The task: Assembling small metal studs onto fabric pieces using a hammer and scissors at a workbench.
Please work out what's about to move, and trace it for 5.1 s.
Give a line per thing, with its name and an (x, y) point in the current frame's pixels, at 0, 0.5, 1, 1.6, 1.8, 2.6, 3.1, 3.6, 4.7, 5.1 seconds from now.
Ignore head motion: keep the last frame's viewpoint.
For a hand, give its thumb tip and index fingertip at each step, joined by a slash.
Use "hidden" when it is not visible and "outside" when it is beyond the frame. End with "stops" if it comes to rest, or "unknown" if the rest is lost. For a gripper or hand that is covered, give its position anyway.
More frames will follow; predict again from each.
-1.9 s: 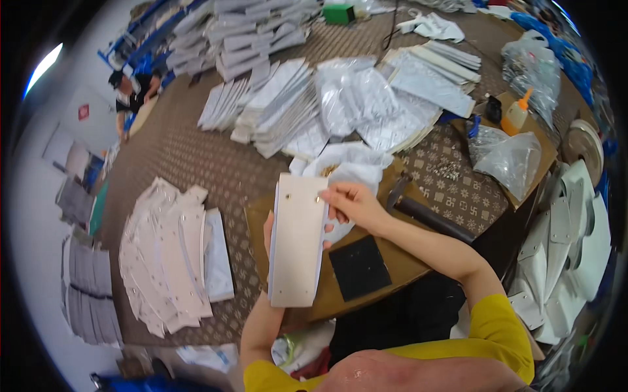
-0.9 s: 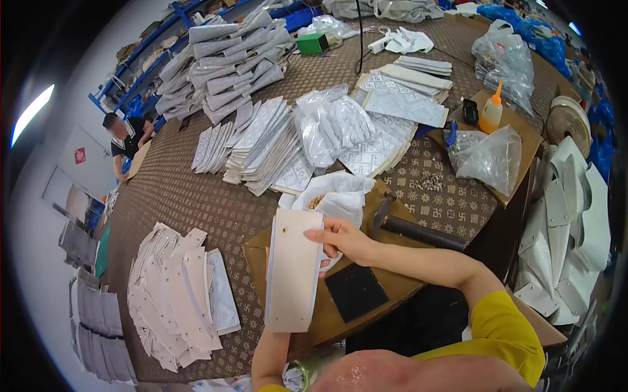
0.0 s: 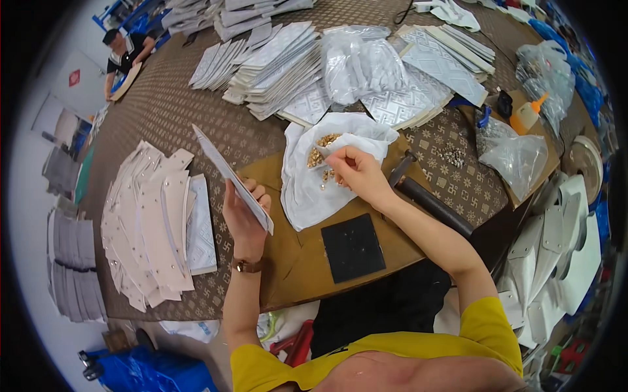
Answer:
beige fabric panel with silver patterned back: (234, 179) (263, 181) (263, 177) (268, 181) (266, 180) (267, 181) (269, 180) (270, 183) (263, 181) (271, 183)
left hand: (225, 182)/(238, 176) (252, 181)/(268, 177) (257, 180)/(268, 177) (259, 181)/(272, 183) (259, 181)/(272, 184) (259, 183)/(269, 188) (262, 183)/(275, 186) (262, 184)/(275, 184) (258, 182)/(267, 184) (264, 184)/(274, 183)
right hand: (330, 160)/(327, 167) (330, 196)/(328, 190) (326, 203)/(326, 197) (327, 203)/(326, 198) (325, 205)/(325, 199) (324, 205)/(325, 201) (325, 205)/(326, 201) (325, 206)/(326, 202) (318, 206)/(320, 201) (323, 210)/(325, 204)

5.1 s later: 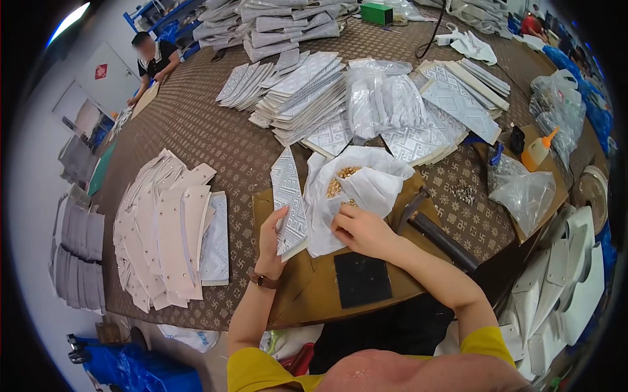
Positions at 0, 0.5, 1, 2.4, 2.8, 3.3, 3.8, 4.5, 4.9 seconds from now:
beige fabric panel with silver patterned back: (289, 204) (285, 198) (270, 181) (290, 203) (238, 198) (230, 203) (277, 216) (246, 227) (254, 226)
left hand: (283, 204)/(293, 204) (275, 214)/(279, 204) (290, 180)/(296, 186) (280, 207)/(291, 205) (218, 196)/(228, 186) (206, 208)/(206, 195) (247, 211)/(263, 200) (238, 213)/(255, 191) (242, 210)/(266, 190)
right hand: (338, 234)/(339, 228) (336, 217)/(340, 213) unknown

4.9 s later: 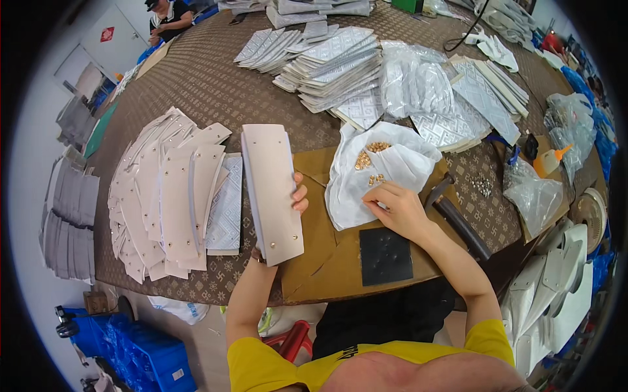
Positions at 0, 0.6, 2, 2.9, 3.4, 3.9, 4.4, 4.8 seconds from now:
beige fabric panel with silver patterned back: (273, 193) (273, 196) (328, 249) (331, 245) (328, 244) stops
left hand: (262, 175)/(290, 156) (262, 174)/(295, 160) (351, 251)/(360, 238) (348, 263)/(362, 242) (346, 262)/(361, 240) (350, 261)/(359, 241) (354, 263)/(361, 242) (355, 264)/(359, 242)
right hand: (370, 202)/(369, 199) (377, 248)/(378, 245) (380, 232)/(380, 229) (378, 230)/(379, 225) (480, 188)/(481, 184) (439, 210)/(438, 206) (383, 250)/(375, 244) (440, 221)/(446, 207)

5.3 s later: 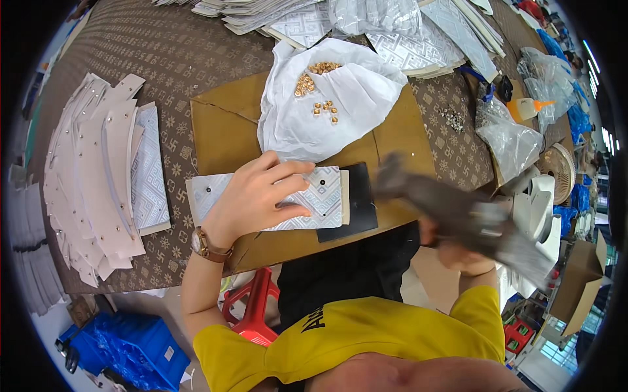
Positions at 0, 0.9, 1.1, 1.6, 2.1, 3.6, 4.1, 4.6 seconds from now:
beige fabric panel with silver patterned back: (268, 200) (174, 176) (180, 174) (200, 162) (202, 165) (209, 163) (208, 163) (204, 173)
hammer: (453, 214) (435, 163) stops
small gold stud: hidden (173, 121) (182, 115) (207, 103) (212, 104) (220, 103) (221, 99) hidden
left hand: (305, 215)/(298, 190) (163, 147)/(182, 163) (169, 144)/(190, 165) (188, 130)/(218, 125) (195, 129)/(224, 110) (198, 129)/(228, 112) (191, 125)/(233, 104) (183, 174)/(188, 107)
right hand: (392, 201)/(392, 165) (324, 120)/(318, 105) (312, 126)/(306, 116) (322, 113)/(321, 105) (315, 125)/(321, 120) (311, 134)/(316, 129) (319, 128)/(322, 122) (343, 199)/(335, 191)

